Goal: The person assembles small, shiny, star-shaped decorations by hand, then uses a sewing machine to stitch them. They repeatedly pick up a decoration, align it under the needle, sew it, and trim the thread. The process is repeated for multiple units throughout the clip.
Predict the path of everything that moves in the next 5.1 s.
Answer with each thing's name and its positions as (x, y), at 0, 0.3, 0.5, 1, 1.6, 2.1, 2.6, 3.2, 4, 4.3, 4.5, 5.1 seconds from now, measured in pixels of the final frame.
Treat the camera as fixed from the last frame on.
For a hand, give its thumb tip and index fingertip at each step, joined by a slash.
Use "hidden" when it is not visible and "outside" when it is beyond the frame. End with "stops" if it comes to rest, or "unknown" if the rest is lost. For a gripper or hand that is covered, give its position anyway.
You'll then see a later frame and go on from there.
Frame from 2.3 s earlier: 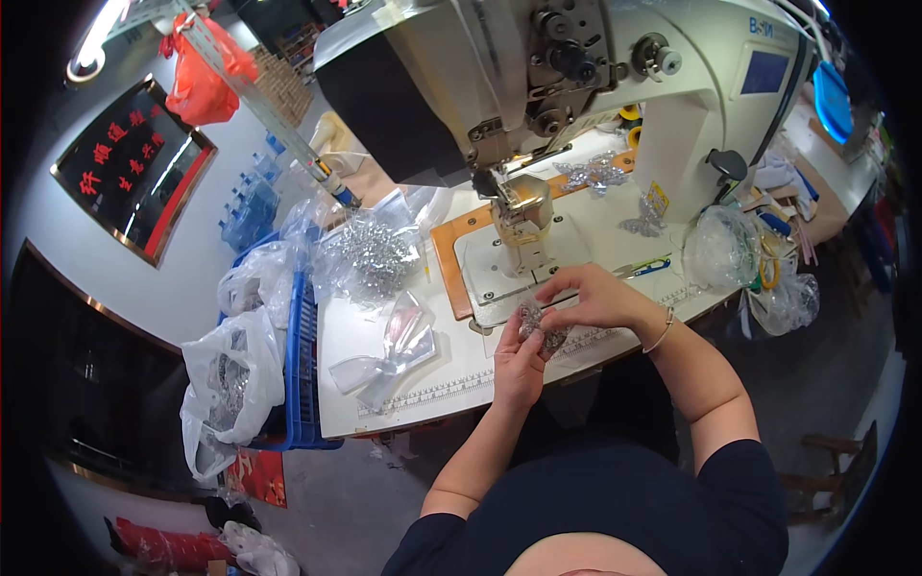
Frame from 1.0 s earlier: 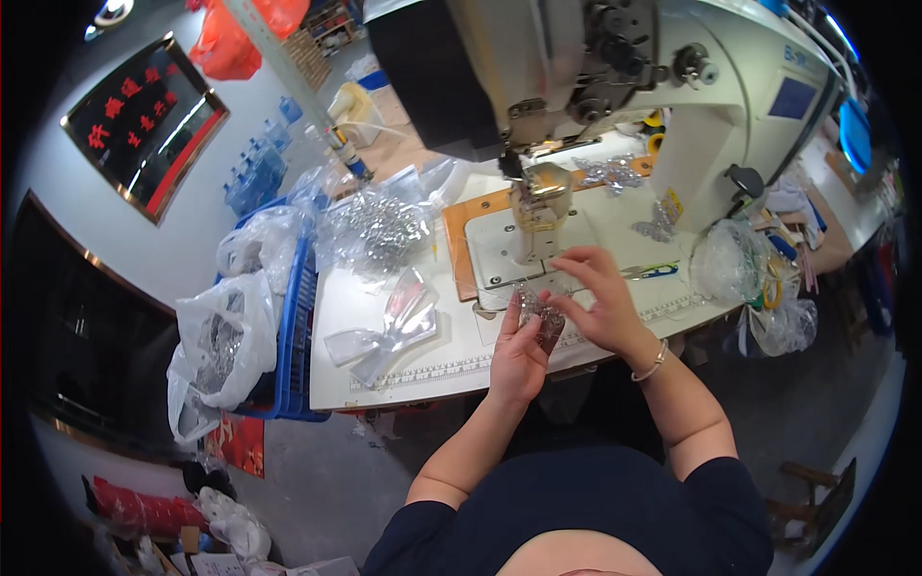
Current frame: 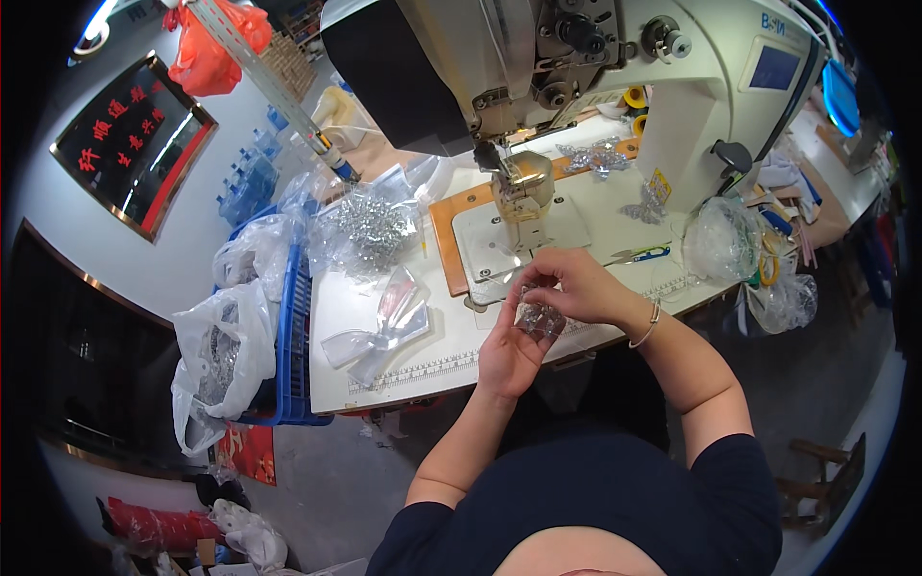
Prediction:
silver rhinestone butterfly on clear plastic bow: (539, 318) (539, 319) (538, 319) (537, 316) (531, 320) (505, 311) (498, 307) (489, 309) (512, 319) (510, 320) (504, 315) (490, 301)
left hand: (507, 304)/(523, 280) (509, 304)/(523, 279) (508, 305)/(523, 280) (526, 313)/(522, 284) (526, 318)/(515, 290) (498, 320)/(487, 313) (490, 316)/(476, 311) (484, 315)/(473, 300) (527, 338)/(506, 296) (522, 339)/(505, 298) (512, 323)/(505, 305) (475, 325)/(482, 309)
right hand: (533, 298)/(528, 284) (534, 296)/(529, 283) (531, 294)/(527, 282) (528, 297)/(524, 284) (522, 313)/(534, 304) (538, 313)/(538, 294) (544, 305)/(539, 286) (542, 299)/(537, 263) (513, 292)/(513, 293) (512, 292)/(515, 293) (508, 302)/(510, 300) (526, 345)/(507, 305)

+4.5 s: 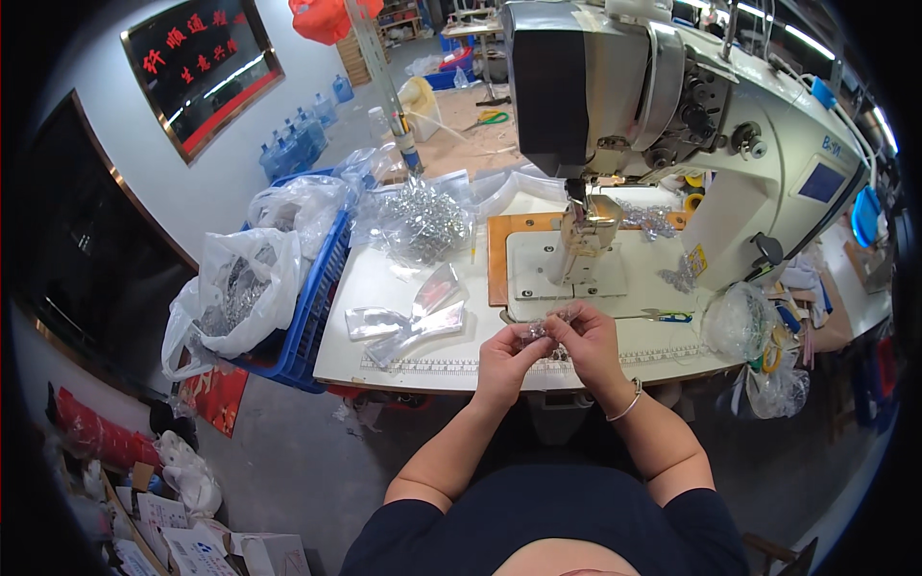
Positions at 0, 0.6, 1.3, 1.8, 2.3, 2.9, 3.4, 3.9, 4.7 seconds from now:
silver rhinestone butterfly on clear plastic bow: (542, 333) (537, 316) (552, 320) (583, 337) (583, 318) (583, 262) (583, 235) (584, 225) (580, 225)
left hand: (546, 342)/(543, 325) (517, 334)/(529, 321) (545, 348)/(555, 329) (570, 345)/(604, 310) (571, 340)/(588, 304) (573, 251)/(575, 247) (570, 218)/(569, 220) (571, 215)/(575, 204) (565, 210)/(579, 178)
right hand: (551, 322)/(552, 321) (563, 362)/(551, 324) (563, 328)/(566, 324) (595, 329)/(595, 318) (594, 314)/(596, 306) (603, 249)/(607, 250) (597, 217)/(602, 216) (592, 209)/(596, 201) (594, 212)/(597, 202)

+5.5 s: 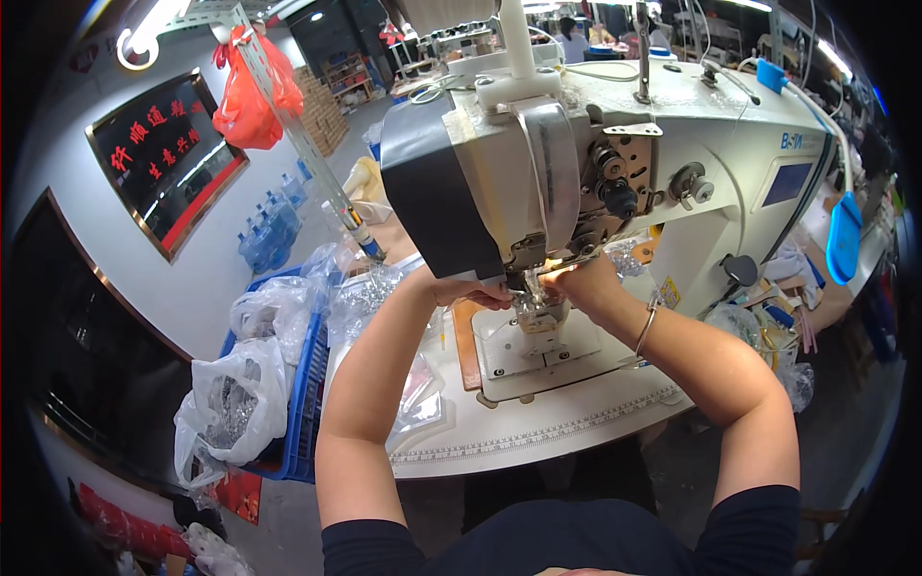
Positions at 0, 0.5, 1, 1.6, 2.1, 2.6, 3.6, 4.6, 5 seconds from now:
silver rhinestone butterfly on clear plastic bow: (534, 304) (533, 304) (535, 383) (515, 401) (519, 417) (510, 423) (525, 455) (532, 456) (526, 431)
green and blue thread snips: (656, 360) (656, 360) (656, 360) (584, 389) (548, 411) (559, 437) (553, 430) (583, 414) (593, 408)
left hand: (507, 296)/(518, 238) (509, 298)/(517, 272) (521, 391)/(529, 365) (505, 425)/(504, 394) (511, 436)/(509, 407) (484, 422)/(490, 422) (513, 449)/(521, 446) (511, 454)/(523, 444) (502, 436)/(511, 425)
right hand: (544, 279)/(549, 269) (543, 278)/(546, 270) (593, 361)/(592, 344) (592, 399)/(586, 376) (546, 414)/(552, 403) (559, 441)/(564, 425) (535, 440)/(536, 425) (556, 451)/(565, 447) (580, 415)/(587, 406)

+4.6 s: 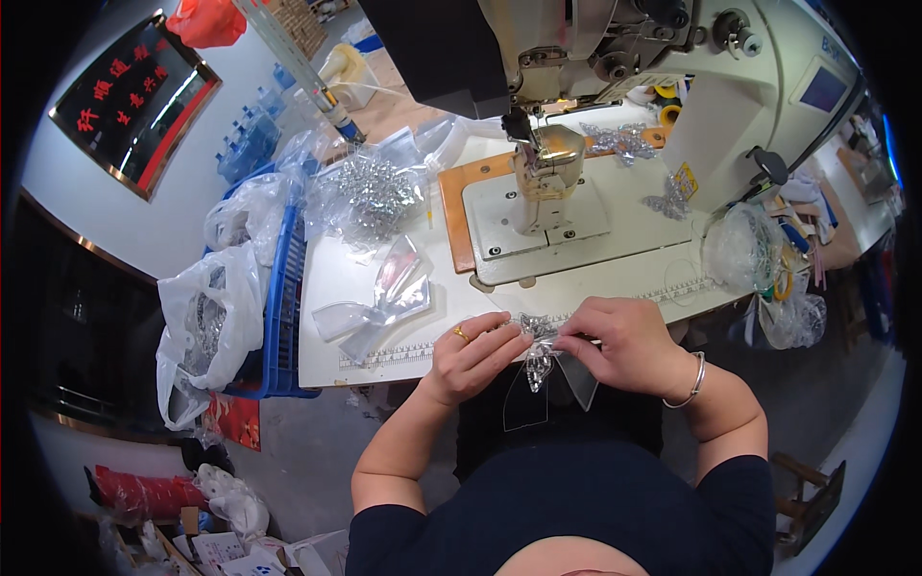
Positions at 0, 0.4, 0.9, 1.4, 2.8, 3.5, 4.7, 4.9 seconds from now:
silver rhinestone butterfly on clear plastic bow: (537, 350) (529, 318) (548, 371) (469, 275) (362, 184) hidden hidden hidden
clear plastic bow piece: hidden hidden hidden hidden hidden hidden (351, 322) (292, 354)
green and blue thread snips: (596, 301) (607, 295) (653, 242) stops
left hand: (512, 347)/(526, 334) (500, 325)/(512, 310) (544, 344)/(546, 341) (463, 327)/(457, 280) (355, 213)/(344, 202) (413, 190)/(382, 155) (293, 323)/(300, 319) (280, 388)/(286, 372)
right hand: (567, 344)/(577, 339) (592, 301)/(600, 291) (567, 317)/(543, 343) (486, 265)/(473, 249) (415, 167)/(415, 158) (539, 333)/(536, 310) (414, 366)/(402, 323) (433, 351)/(413, 321)

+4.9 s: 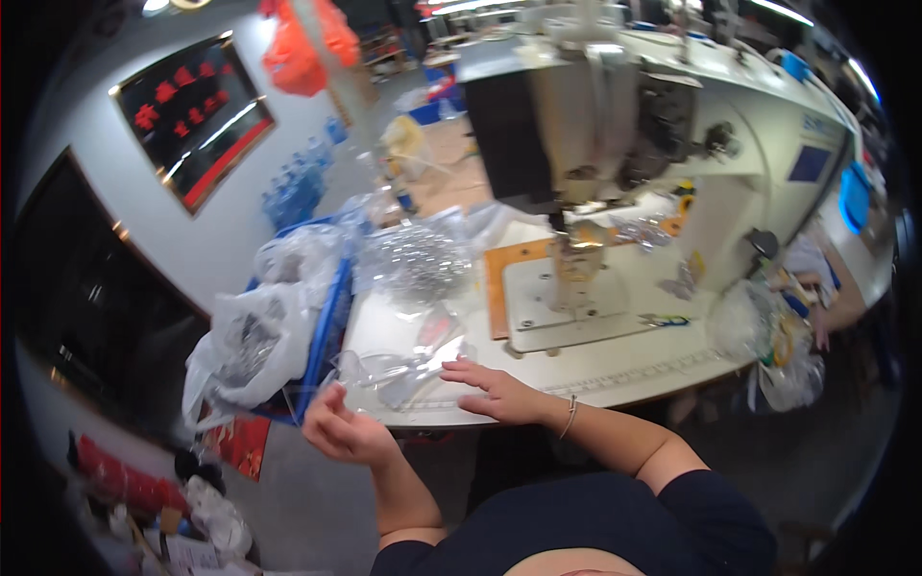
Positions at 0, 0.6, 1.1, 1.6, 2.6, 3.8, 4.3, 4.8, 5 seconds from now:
silver rhinestone butterfly: (686, 281) (686, 281) (672, 277) (593, 373) (651, 372) (576, 371) (505, 362) (551, 393) (545, 395)
clear plastic bow piece: (343, 386) (544, 373) (553, 371) (535, 364) (515, 385) (550, 390) (501, 364) (551, 391) (545, 395)
left hand: (330, 411)/(337, 399) (577, 434)/(581, 401) (579, 434)/(587, 399) (571, 389)/(565, 350) (536, 369)/(543, 363) (545, 379)/(535, 354) (468, 355)/(507, 335) (520, 376)/(552, 368) (536, 396)/(553, 372)
right hand: (468, 401)/(451, 376) (620, 348)/(615, 339) (671, 290)/(678, 277) (607, 377)/(605, 364) (668, 373)/(657, 344) (597, 367)/(595, 358) (541, 405)/(526, 386) (584, 377)/(574, 356) (577, 386)/(575, 371)

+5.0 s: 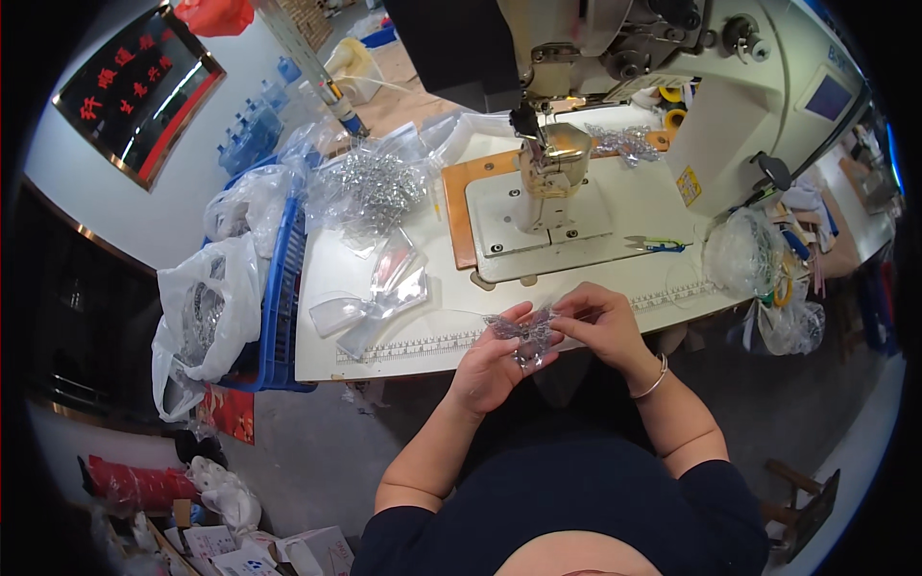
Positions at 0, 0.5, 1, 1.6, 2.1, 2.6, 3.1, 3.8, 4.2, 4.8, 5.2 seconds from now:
silver rhinestone butterfly: (524, 334) (526, 322) (541, 326) (542, 330) (541, 331) (542, 334) (541, 338) (542, 340) (527, 333) (568, 319) (547, 340)
clear plastic bow piece: (524, 334) (530, 327) (536, 330) (543, 333) (548, 331) (544, 343) (543, 345) (541, 347) (538, 336) (564, 357) (547, 357)
left hand: (513, 337)/(531, 306) (508, 340)/(509, 292) (528, 320)/(532, 309) (519, 325)/(535, 314) (520, 330)/(535, 317) (526, 340)/(533, 323) (532, 349)/(529, 332) (541, 354)/(526, 336) (527, 339)/(511, 326) (547, 356)/(555, 328) (550, 350)/(520, 278)
right hand: (561, 322)/(558, 305) (575, 326)/(573, 320) (568, 321)/(575, 308) (572, 318)/(580, 304) (574, 316)/(582, 303) (573, 326)/(578, 319) (573, 325)/(577, 321) (568, 333)/(574, 325) (582, 317)/(597, 286) (557, 322)/(544, 326) (558, 348)/(560, 340)

